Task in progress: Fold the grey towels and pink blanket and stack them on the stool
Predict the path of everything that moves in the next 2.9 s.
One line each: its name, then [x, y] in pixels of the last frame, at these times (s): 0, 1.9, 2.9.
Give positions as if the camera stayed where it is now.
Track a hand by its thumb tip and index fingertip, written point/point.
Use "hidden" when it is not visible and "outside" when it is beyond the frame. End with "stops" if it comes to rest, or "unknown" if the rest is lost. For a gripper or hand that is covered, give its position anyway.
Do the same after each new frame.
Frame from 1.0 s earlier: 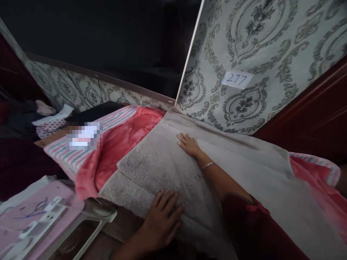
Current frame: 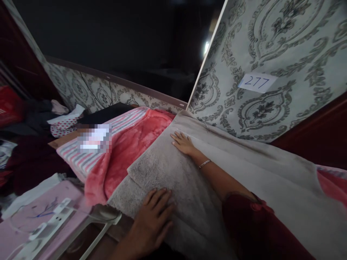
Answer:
left hand: [166, 214]/[175, 203] [177, 178]/[183, 164] [242, 176]/[239, 164]
right hand: [171, 143]/[169, 136] [275, 207]/[272, 190] [321, 190]/[317, 182]

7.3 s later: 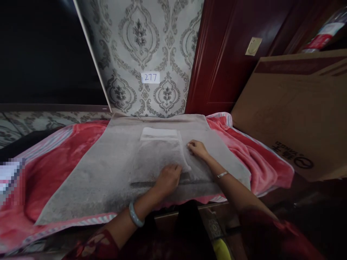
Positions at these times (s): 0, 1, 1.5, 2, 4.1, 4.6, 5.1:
grey towel with a pale striped border: [162, 157] [163, 158] [168, 156] [162, 156] [164, 154] [149, 159] [136, 163]
left hand: [177, 173]/[181, 175] [162, 179]/[166, 171] [147, 187]/[154, 181] [135, 166]/[136, 161] [151, 136]/[152, 134] unknown
right hand: [188, 145]/[187, 146] [178, 141]/[181, 134] [180, 142]/[180, 136] [143, 191]/[134, 176] [155, 179]/[145, 167] [139, 163]/[131, 154] [147, 175]/[143, 166]

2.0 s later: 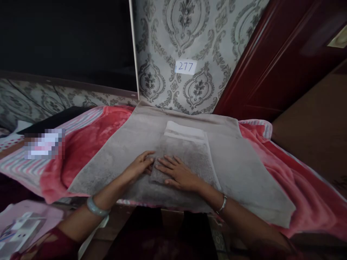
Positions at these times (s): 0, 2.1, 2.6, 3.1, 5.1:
grey towel with a pale striped border: [185, 155] [186, 152] [169, 153] [155, 154] [162, 153]
left hand: [157, 159]/[156, 152] [176, 130]/[176, 128] unknown
right hand: [161, 186]/[154, 168] [174, 177]/[166, 162] [164, 159]/[156, 147] [168, 172]/[165, 161] [135, 185]/[136, 163]

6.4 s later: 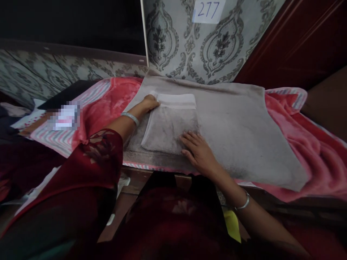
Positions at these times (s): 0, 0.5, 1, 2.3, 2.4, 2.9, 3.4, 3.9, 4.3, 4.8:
left hand: [159, 106]/[157, 105] [157, 106]/[155, 106] [177, 105]/[180, 97] [189, 112]/[192, 103] [189, 112]/[192, 104] [176, 121]/[178, 110] [169, 139]/[170, 124] [155, 138]/[160, 129] [122, 144]/[143, 133] [134, 139]/[140, 131]
right hand: [181, 148]/[178, 138] [181, 148]/[175, 136] [168, 149]/[164, 135] [170, 151]/[165, 133] [169, 151]/[165, 134] [174, 141]/[170, 131] [179, 118]/[179, 109] [191, 126]/[186, 117] [204, 147]/[196, 130] [200, 154]/[180, 145]

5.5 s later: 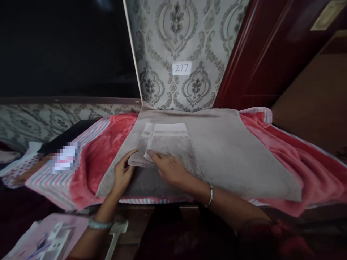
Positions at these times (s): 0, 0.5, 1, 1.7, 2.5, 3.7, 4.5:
grey towel with a pale striped border: [165, 148] [168, 95] [192, 155] [190, 150] stops
left hand: [138, 159]/[137, 152] [147, 136]/[145, 135] [165, 148]/[162, 149] [164, 145]/[160, 144] [183, 140]/[178, 132] [176, 137]/[178, 132] [175, 155]/[174, 145]
right hand: [160, 166]/[147, 151] [172, 55]/[169, 63] [219, 136]/[215, 138] [217, 139]/[219, 130] [188, 140]/[187, 133] [198, 152]/[200, 143] [181, 164]/[181, 152]

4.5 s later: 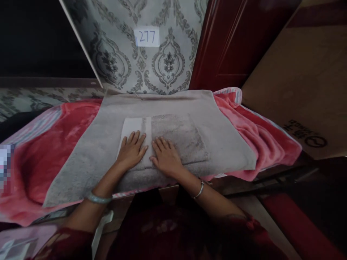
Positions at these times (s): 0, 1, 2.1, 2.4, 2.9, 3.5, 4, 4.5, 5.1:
left hand: [145, 146]/[145, 135] [142, 134]/[143, 128] [147, 132]/[145, 123] [147, 132]/[144, 123] [142, 136]/[139, 127] [129, 142]/[127, 140] [148, 153]/[147, 141] [146, 151]/[147, 143] [150, 128]/[148, 121]
right hand: [150, 156]/[151, 142] [159, 125]/[156, 116] [177, 130]/[179, 123] [158, 154]/[158, 141] [185, 154]/[186, 142] [186, 156]/[186, 143] [154, 165]/[151, 151] [180, 157]/[173, 149] [157, 127]/[157, 120]

